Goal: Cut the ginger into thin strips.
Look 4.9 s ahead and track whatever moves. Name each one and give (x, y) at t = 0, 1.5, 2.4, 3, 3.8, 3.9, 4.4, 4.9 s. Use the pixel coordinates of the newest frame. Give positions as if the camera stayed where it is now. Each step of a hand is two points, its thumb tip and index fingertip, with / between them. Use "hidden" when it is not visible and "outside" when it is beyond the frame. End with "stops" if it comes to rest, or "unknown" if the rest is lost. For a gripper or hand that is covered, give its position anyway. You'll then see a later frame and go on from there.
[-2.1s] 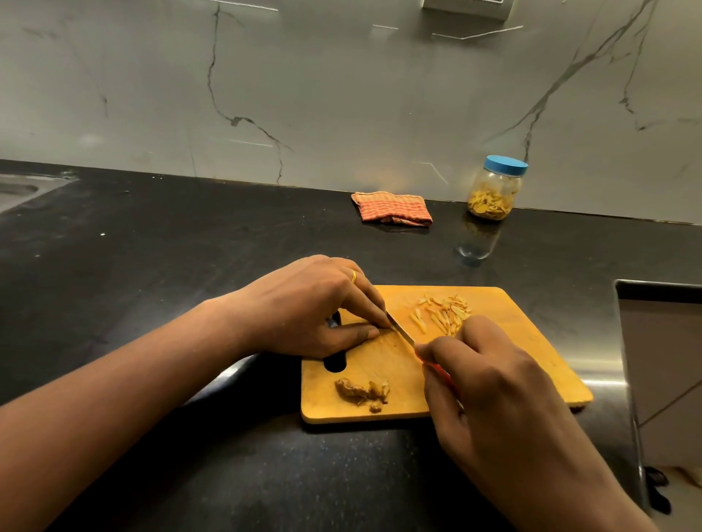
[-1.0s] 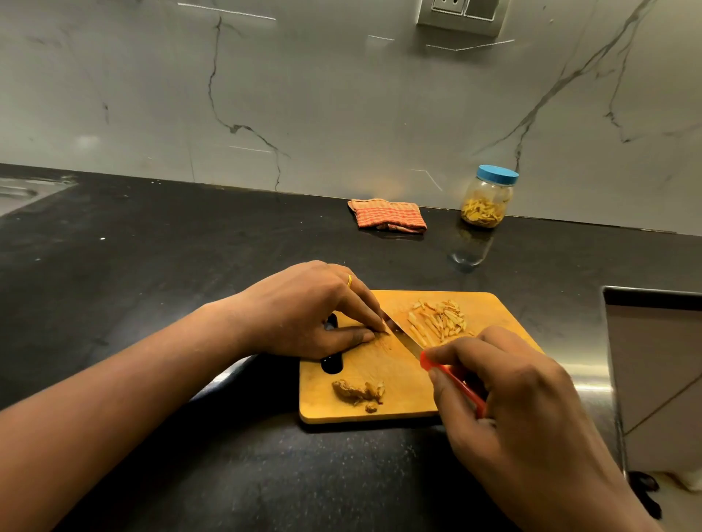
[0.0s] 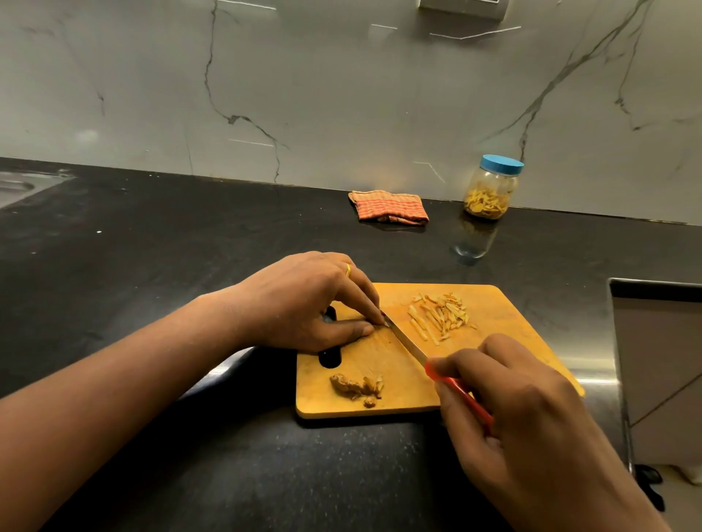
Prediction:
red-handled knife: (432, 369) (475, 352) (429, 331) (451, 341) (459, 341) (465, 340) (407, 320) (384, 323)
left hand: (372, 327)/(392, 321) (359, 317)/(372, 313) (350, 308)/(361, 305) (350, 307)/(361, 304) (349, 308)/(360, 305) (350, 308)/(361, 305) (352, 305)/(363, 301) (346, 299)/(348, 288)
right hand: (433, 401)/(424, 378) (477, 379)/(469, 361) (427, 342)/(423, 328) (450, 354)/(447, 342) (457, 355)/(454, 344) (464, 354)/(461, 342) (406, 331)/(408, 321) (369, 327)/(370, 305)

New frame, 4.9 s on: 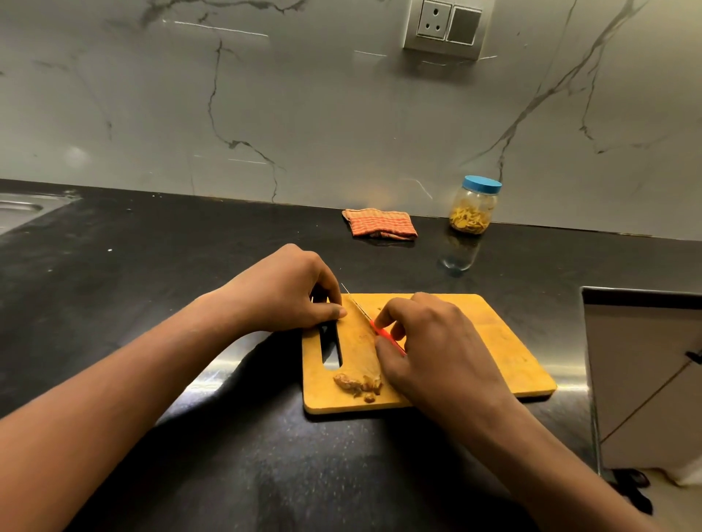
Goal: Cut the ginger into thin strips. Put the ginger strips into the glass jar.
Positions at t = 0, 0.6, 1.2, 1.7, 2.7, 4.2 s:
red-handled knife: (380, 330) (373, 336) (373, 342) stops
glass jar: (472, 210) (472, 210) (472, 210) (472, 210) (484, 202) (397, 258)
blue jar lid: (482, 184) (482, 184) (482, 184) (482, 184) (500, 176) (397, 212)
left hand: (345, 308)/(347, 299) (344, 309)/(337, 303) (337, 329)/(317, 310) (344, 318)/(315, 305) (472, 218)/(456, 191) (406, 260)/(390, 224)
right hand: (367, 332)/(367, 313) (362, 348)/(366, 322) (354, 367)/(355, 334) (346, 386)/(356, 339) (483, 212)/(490, 207) (368, 220)/(398, 207)

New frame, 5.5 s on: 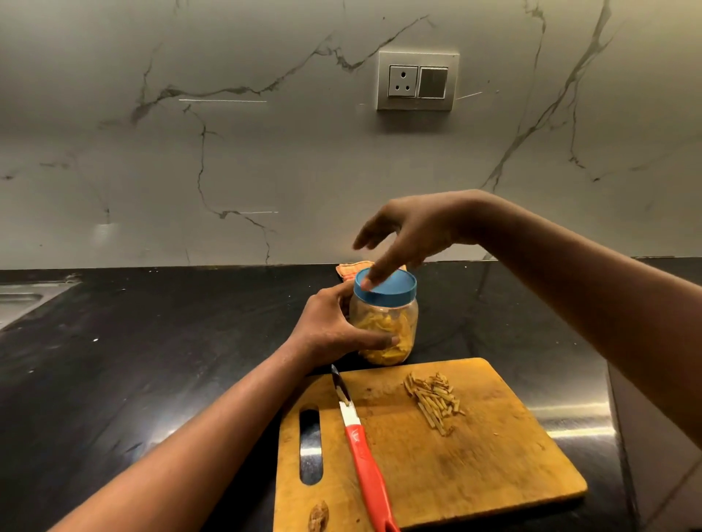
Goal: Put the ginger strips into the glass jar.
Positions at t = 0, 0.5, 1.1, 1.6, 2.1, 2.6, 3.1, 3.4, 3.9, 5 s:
blue jar lid: (386, 286) (377, 283) (379, 284) (397, 236) (434, 330) (437, 343) stops
bunch of thin ginger strips: (434, 400) (434, 400) (434, 400) (434, 400) (434, 400) (434, 400) (434, 396) (428, 395) (426, 386) (381, 276)
left hand: (392, 336)/(373, 284) (398, 319)/(368, 274) (396, 322)/(371, 280) (396, 323)/(369, 279) (389, 325)/(368, 279) (375, 283)/(346, 243) (417, 404)/(426, 376) (426, 408)/(429, 379) (416, 381)/(420, 372) (378, 277)/(379, 264)
right hand: (365, 283)/(355, 248) (385, 294)/(356, 270) (355, 298)/(371, 268) (384, 238)/(381, 212) (437, 346)/(456, 331) (455, 333)/(456, 302) (417, 413)/(410, 373) (424, 397)/(416, 383) (429, 386)/(424, 379) (381, 274)/(379, 260)

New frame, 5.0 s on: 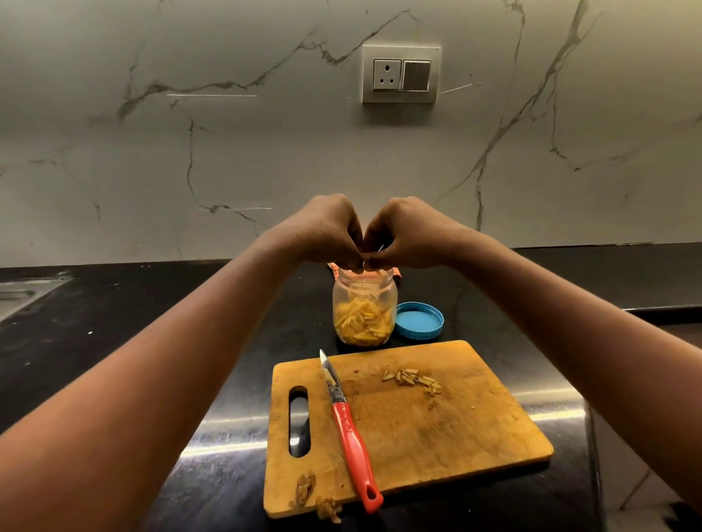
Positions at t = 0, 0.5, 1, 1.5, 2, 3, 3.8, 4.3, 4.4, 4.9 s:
bunch of thin ginger strips: (365, 263) (415, 382) (412, 379) (411, 381) (407, 381) (370, 261) (412, 384) (400, 380) (405, 385) (404, 391)
left hand: (362, 265)/(363, 252) (376, 275)/(376, 258) (409, 383)/(407, 353) (401, 370)/(411, 363) (400, 368)/(410, 358) (361, 258)/(360, 249) (390, 378)/(387, 354) (379, 376)/(390, 359) (361, 357)/(373, 342) (344, 361)/(358, 346)
right hand: (365, 261)/(363, 249) (393, 265)/(385, 246) (418, 394)/(405, 356) (416, 378)/(413, 376) (419, 378)/(409, 378) (381, 252)/(379, 249) (416, 334)/(401, 334) (408, 370)/(384, 368) (418, 366)/(390, 365) (405, 368)/(390, 365)

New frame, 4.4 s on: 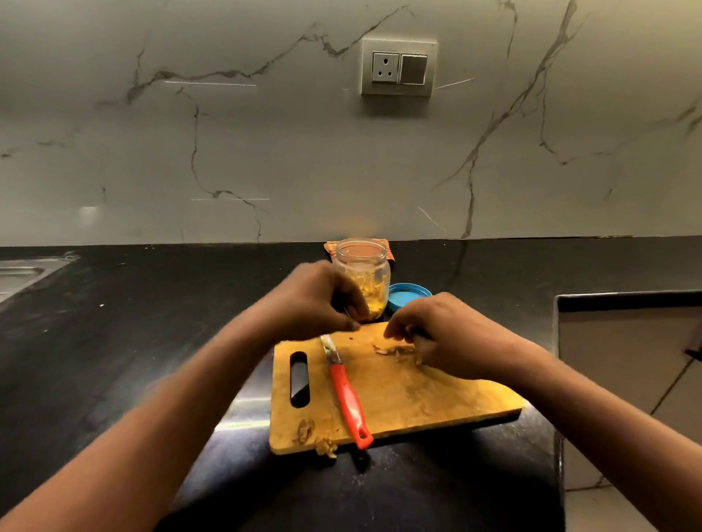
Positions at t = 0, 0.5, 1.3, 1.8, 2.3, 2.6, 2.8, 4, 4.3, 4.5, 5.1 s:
bunch of thin ginger strips: (395, 350) (394, 354) (394, 354) (386, 354) (379, 356) (375, 359) (374, 359) (358, 243) (359, 296) stops
left hand: (356, 325)/(368, 312) (340, 328)/(353, 315) (334, 329)/(345, 324) (364, 331)/(379, 325) (351, 345)/(360, 334) (353, 343)/(363, 341) (354, 340)/(361, 342) (352, 236)/(352, 231) (350, 232)/(352, 227) (351, 236)/(354, 229) (357, 338)/(363, 326)
right hand: (407, 334)/(382, 332) (396, 336)/(382, 334) (387, 321)/(371, 326) (390, 335)/(376, 338) (384, 338)/(361, 335) (371, 360)/(362, 351) (379, 352)/(370, 353) (364, 237)/(362, 234) (366, 233)/(360, 231) (371, 228)/(365, 224) (387, 364)/(377, 354)

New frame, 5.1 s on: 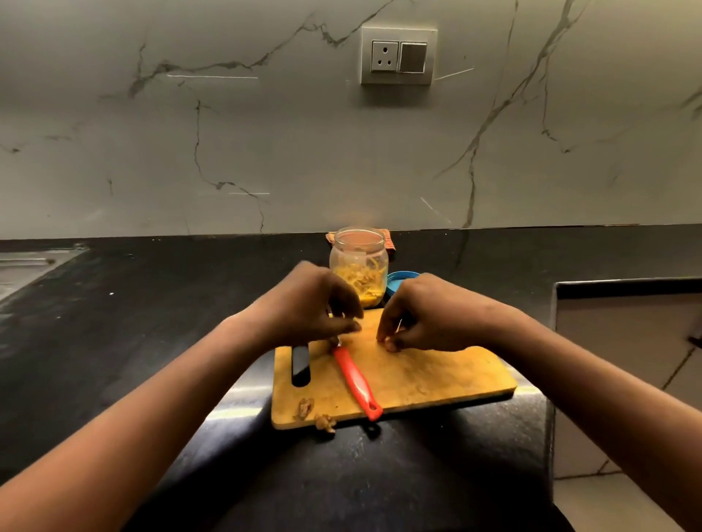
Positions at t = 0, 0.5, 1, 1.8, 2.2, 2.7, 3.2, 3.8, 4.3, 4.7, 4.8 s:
blue jar lid: (401, 281) (401, 281) (401, 281) (401, 281) (401, 281) (405, 282) (399, 251) (334, 221) (326, 229) (330, 233) (334, 233)
left hand: (357, 322)/(363, 310) (344, 325)/(359, 325) (350, 228)/(362, 218) (354, 213)/(350, 199) (371, 272)/(338, 223) (376, 285)/(347, 244) (374, 285)/(347, 245) (368, 284)/(343, 245) (364, 286)/(345, 243) stops
right hand: (386, 347)/(376, 337) (391, 347)/(385, 339) (384, 235)/(384, 231) (375, 211)/(378, 203) (406, 272)/(401, 249) (393, 277)/(391, 259) (391, 265)/(388, 230) (370, 241)/(381, 230) (373, 244)/(324, 231) (352, 248)/(338, 225) (342, 247)/(334, 218)

